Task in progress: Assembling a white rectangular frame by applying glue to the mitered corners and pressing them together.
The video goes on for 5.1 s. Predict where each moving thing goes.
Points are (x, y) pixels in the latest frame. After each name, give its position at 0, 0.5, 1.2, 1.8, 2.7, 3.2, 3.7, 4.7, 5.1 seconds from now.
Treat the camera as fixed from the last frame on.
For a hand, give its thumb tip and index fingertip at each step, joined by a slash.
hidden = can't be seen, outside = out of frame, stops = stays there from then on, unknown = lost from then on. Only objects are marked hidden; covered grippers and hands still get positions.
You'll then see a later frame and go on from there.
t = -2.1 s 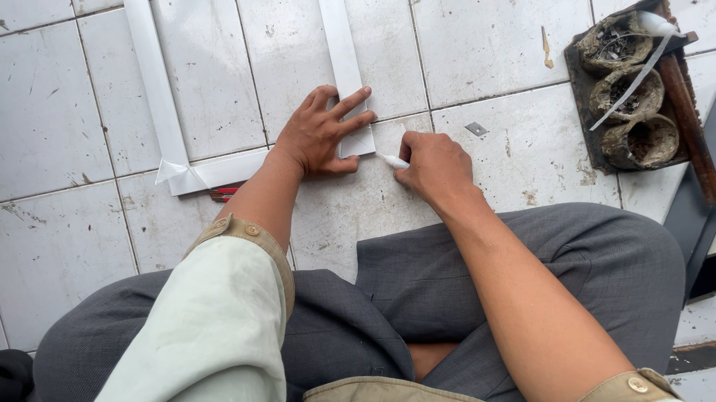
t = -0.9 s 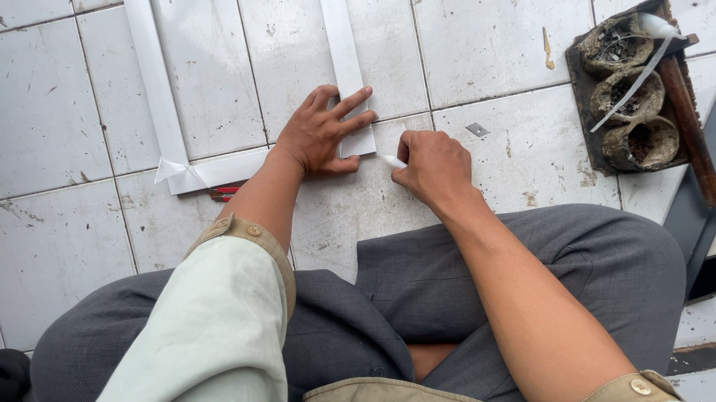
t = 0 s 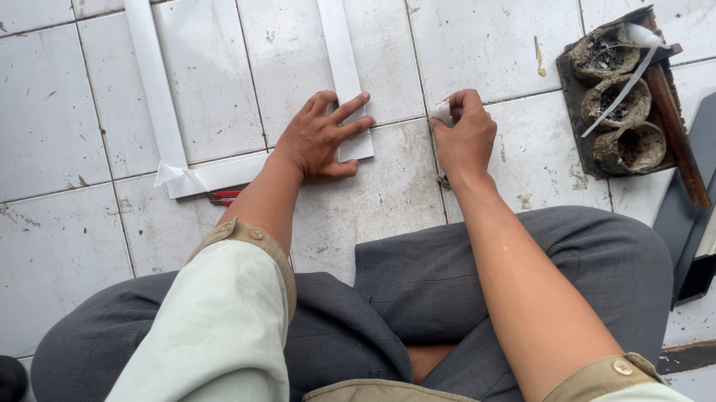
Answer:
left hand: (350, 164)/(372, 118) (350, 164)/(376, 115) (349, 163)/(375, 116) (349, 162)/(373, 116) (349, 162)/(371, 104) (350, 165)/(370, 104) (352, 164)/(372, 104) (363, 157)/(349, 126) (365, 158)/(363, 131)
right hand: (434, 125)/(447, 109) (382, 172)/(385, 145) (411, 126)/(410, 162) (403, 126)/(391, 169) (356, 201)/(366, 198) (373, 180)/(390, 179) (391, 167)/(396, 160) (371, 121)/(371, 133) (371, 121)/(368, 127)

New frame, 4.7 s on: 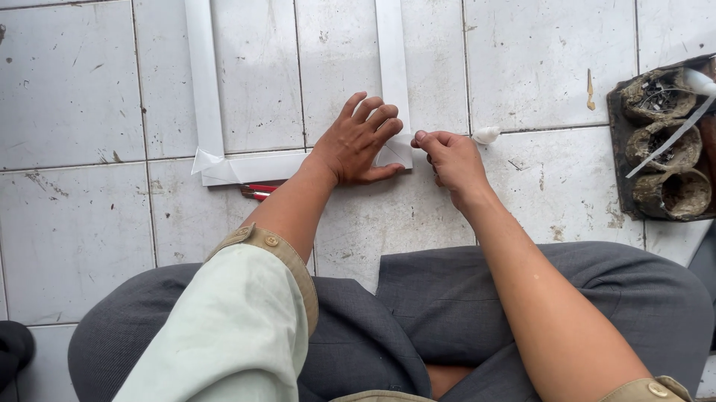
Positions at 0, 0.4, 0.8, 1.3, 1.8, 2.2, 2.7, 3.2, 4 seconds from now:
left hand: (400, 167)/(391, 135) (404, 169)/(405, 141) (402, 174)/(404, 129) stops
right hand: (417, 133)/(413, 145) (416, 133)/(411, 138) (426, 152)/(424, 150) (427, 145)/(424, 181) (416, 153)/(412, 176) (422, 149)/(424, 157) (397, 147)/(422, 166) (422, 137)/(424, 166) (426, 135)/(421, 162)

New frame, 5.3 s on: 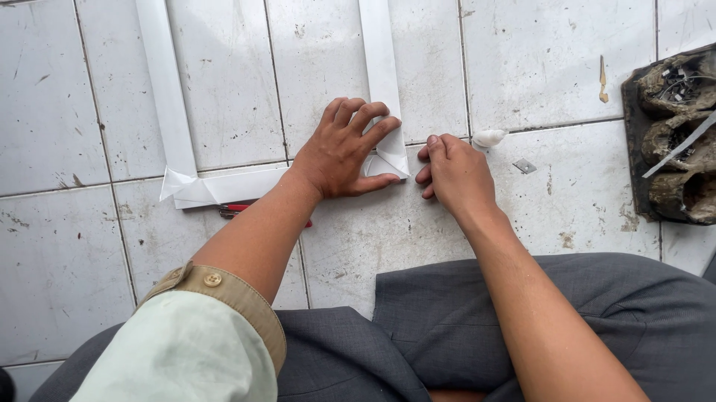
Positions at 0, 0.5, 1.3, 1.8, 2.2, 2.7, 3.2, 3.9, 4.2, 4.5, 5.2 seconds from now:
white rectangular frame: (275, 95) (279, 88) (279, 95) (278, 93) (279, 96) (275, 81) (248, 81) (205, 120) (210, 111) (211, 107) (264, 112)
left hand: (398, 180)/(395, 124) (377, 141)/(392, 124) (377, 140)/(396, 124) (376, 141)/(395, 125) (381, 145)/(392, 129) (347, 187)/(334, 151) (341, 199)/(333, 147) (260, 215)/(290, 206) (257, 205)/(292, 197) (263, 208)/(296, 195) (355, 266)/(361, 200)
right hand: (435, 138)/(418, 158) (427, 152)/(416, 173) (412, 155)/(414, 172) (413, 180)/(414, 178) (415, 187)/(411, 183) (422, 181)/(416, 176) (442, 143)/(434, 149) (439, 113)/(434, 97) (452, 89)/(448, 79) (449, 91)/(444, 83) (414, 106)/(437, 83)

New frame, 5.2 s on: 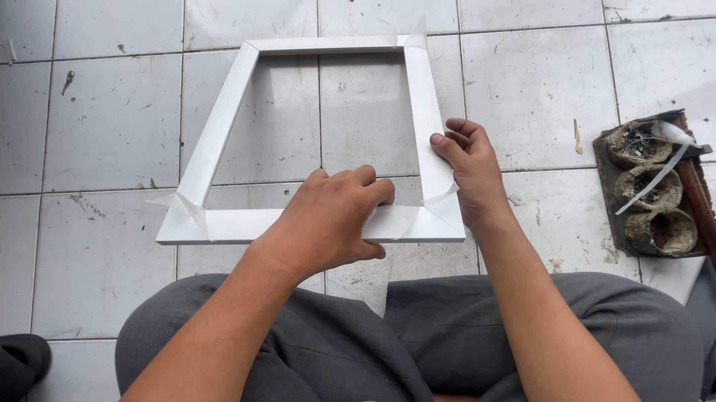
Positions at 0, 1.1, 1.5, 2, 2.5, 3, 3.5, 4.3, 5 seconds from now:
white rectangular frame: (322, 132) (308, 93) (289, 93) (259, 83) (260, 79) (243, 87) (251, 88) (282, 84) (328, 134)
left hand: (377, 254)/(386, 201) (327, 172)/(342, 154) (322, 155)/(334, 146) (328, 137)/(333, 123) (339, 143)/(340, 126) (329, 119)/(323, 98) (291, 87)/(266, 84) (351, 194)/(336, 170) (348, 228)/(305, 159)
right hand: (430, 135)/(447, 124) (412, 159)/(403, 137) (384, 167)/(373, 132) (351, 156)/(347, 122) (381, 145)/(382, 118) (352, 150)/(345, 133) (308, 48)/(305, 15) (378, 55)/(393, 29) (397, 196)/(426, 176)

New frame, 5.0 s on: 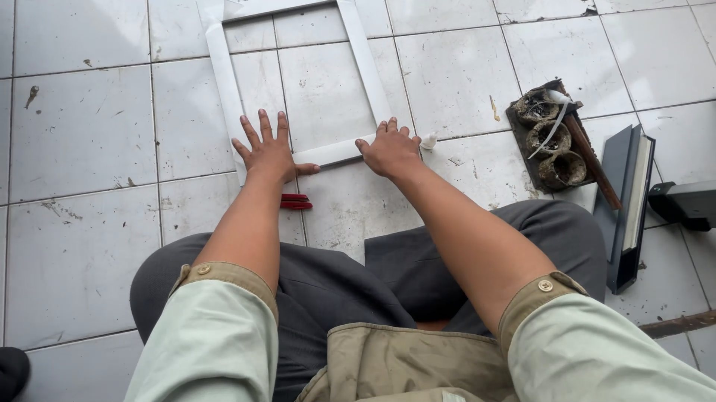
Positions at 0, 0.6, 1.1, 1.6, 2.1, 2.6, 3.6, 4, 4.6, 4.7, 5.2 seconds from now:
left hand: (323, 170)/(281, 117) (356, 144)/(355, 141) (369, 173)/(364, 159) (379, 164)/(371, 154) (381, 161)/(378, 157) (379, 168)/(377, 153) (381, 161)/(376, 162) (381, 159)/(377, 158) (366, 147)/(361, 150) (378, 159)/(371, 152) (377, 164)/(372, 160)
right hand: (361, 138)/(383, 126) (401, 149)/(398, 140) (395, 147)/(398, 163) (392, 144)/(398, 160) (392, 144)/(398, 160) (393, 147)/(400, 161) (394, 148)/(400, 161) (394, 146)/(399, 160) (394, 147)/(399, 161) (394, 147)/(398, 161) (385, 150)/(389, 164)

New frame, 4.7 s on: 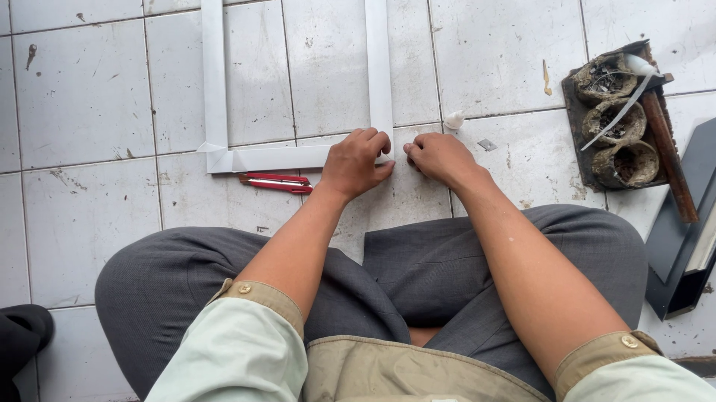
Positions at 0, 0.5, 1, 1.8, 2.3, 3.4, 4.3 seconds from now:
left hand: (389, 162)/(382, 154) (389, 165)/(383, 162) (394, 161)/(378, 150) (368, 129)/(369, 126) (367, 119)/(366, 118) (390, 167)/(389, 158) (390, 160)/(391, 164)
right hand: (410, 147)/(415, 162) (399, 152)/(403, 167) (391, 152)/(393, 158) (390, 159)/(397, 151) (390, 157)/(397, 149) (411, 149)/(410, 164) (414, 149)/(415, 161)

